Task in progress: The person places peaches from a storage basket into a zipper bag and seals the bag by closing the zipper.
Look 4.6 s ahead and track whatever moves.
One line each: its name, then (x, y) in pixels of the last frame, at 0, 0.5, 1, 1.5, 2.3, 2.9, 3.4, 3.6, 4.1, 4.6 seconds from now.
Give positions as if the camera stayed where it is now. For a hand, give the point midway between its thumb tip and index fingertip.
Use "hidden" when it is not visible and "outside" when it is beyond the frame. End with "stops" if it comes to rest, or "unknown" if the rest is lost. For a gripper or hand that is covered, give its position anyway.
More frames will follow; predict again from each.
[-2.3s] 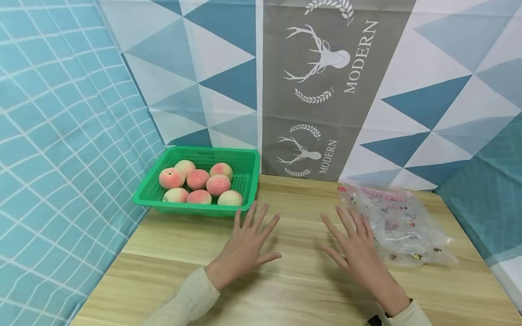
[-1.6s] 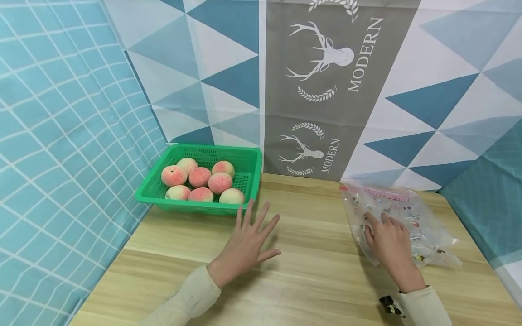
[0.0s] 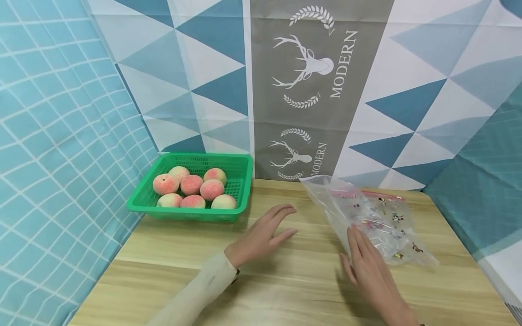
clear zipper bag with white zipper: (352, 216) (348, 219) (340, 218) (322, 211) (288, 177) (306, 178) (309, 173) (308, 176) (315, 189) (315, 186)
left hand: (292, 221) (282, 190) (286, 195) (271, 191) (279, 209) (314, 219) (311, 198) (305, 192) (301, 200) (294, 198)
right hand: (343, 242) (339, 248) (333, 252) (336, 250) (332, 228) (309, 192) (314, 191) (314, 190) (327, 193) (313, 202)

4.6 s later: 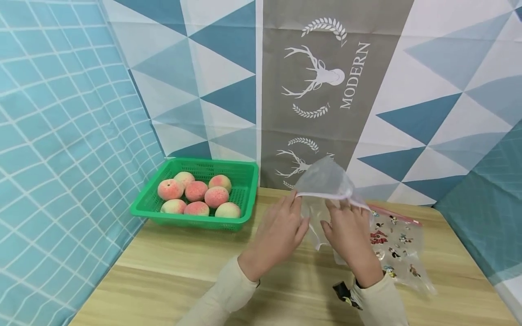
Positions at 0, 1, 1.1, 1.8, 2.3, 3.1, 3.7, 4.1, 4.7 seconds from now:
clear zipper bag with white zipper: (325, 197) (318, 214) (320, 217) (307, 230) (303, 224) (301, 221) (309, 220) (317, 226) (321, 220)
left hand: (301, 208) (296, 204) (306, 215) (283, 238) (283, 236) (280, 226) (285, 229) (275, 222) (241, 193)
right hand: (320, 213) (315, 227) (314, 229) (318, 256) (313, 227) (314, 241) (329, 224) (337, 230) (342, 219)

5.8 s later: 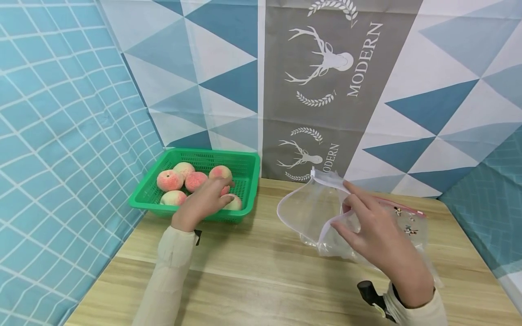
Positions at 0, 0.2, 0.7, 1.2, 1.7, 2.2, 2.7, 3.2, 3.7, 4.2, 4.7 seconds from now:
clear zipper bag with white zipper: (320, 213) (317, 213) (309, 218) stops
pink and cream peach: (231, 203) (231, 203) (230, 203) (231, 203) (234, 205) (234, 203) (234, 196) (237, 181) (244, 179) (256, 184) (278, 201)
left hand: (230, 193) (228, 196) (227, 200) (225, 199) (229, 206) (231, 204) (233, 195) (234, 180) (240, 179) (251, 187) (275, 210)
right hand: (339, 223) (334, 223) (320, 228) (315, 217) (316, 216) (316, 216) stops

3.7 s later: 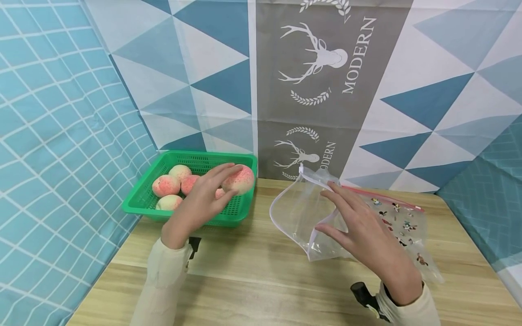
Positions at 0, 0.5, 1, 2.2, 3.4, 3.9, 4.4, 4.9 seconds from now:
pink and cream peach: (239, 180) (251, 185) (274, 203) (287, 233) (336, 231) stops
left hand: (235, 180) (246, 188) (271, 211) (288, 240) (284, 241) (264, 229) (232, 217) (212, 211)
right hand: (317, 212) (315, 212) (314, 212) (318, 212) (327, 205) stops

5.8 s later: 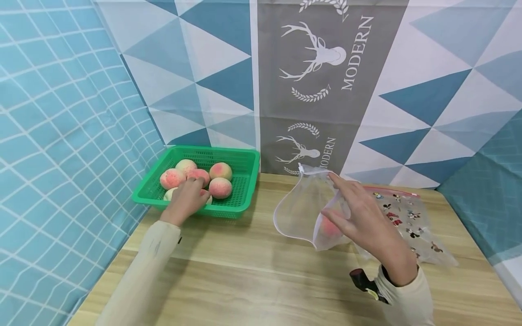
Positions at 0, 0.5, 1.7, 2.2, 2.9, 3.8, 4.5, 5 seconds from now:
pink and cream peach: (200, 197) (201, 196) (203, 189) (203, 183) (205, 179) (210, 175) (224, 175) (235, 180)
left hand: (197, 194) (198, 196) (202, 186) (203, 182) (206, 178) (212, 173) (227, 175) (237, 182)

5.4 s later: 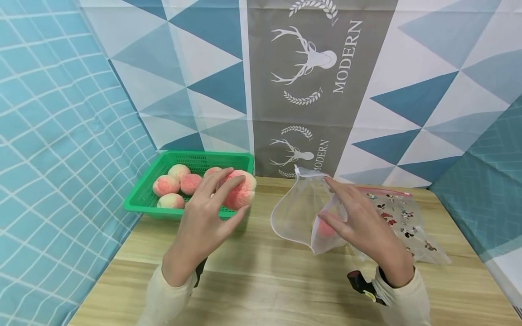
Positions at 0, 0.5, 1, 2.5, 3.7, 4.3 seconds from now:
clear zipper bag with white zipper: (310, 211) (306, 214) (308, 215) (319, 218) (321, 213) (315, 213)
pink and cream peach: (238, 190) (260, 201) (276, 215) (292, 244) (316, 228) (316, 228)
left hand: (240, 193) (261, 209) (281, 227) (296, 253) (290, 256) (274, 244)

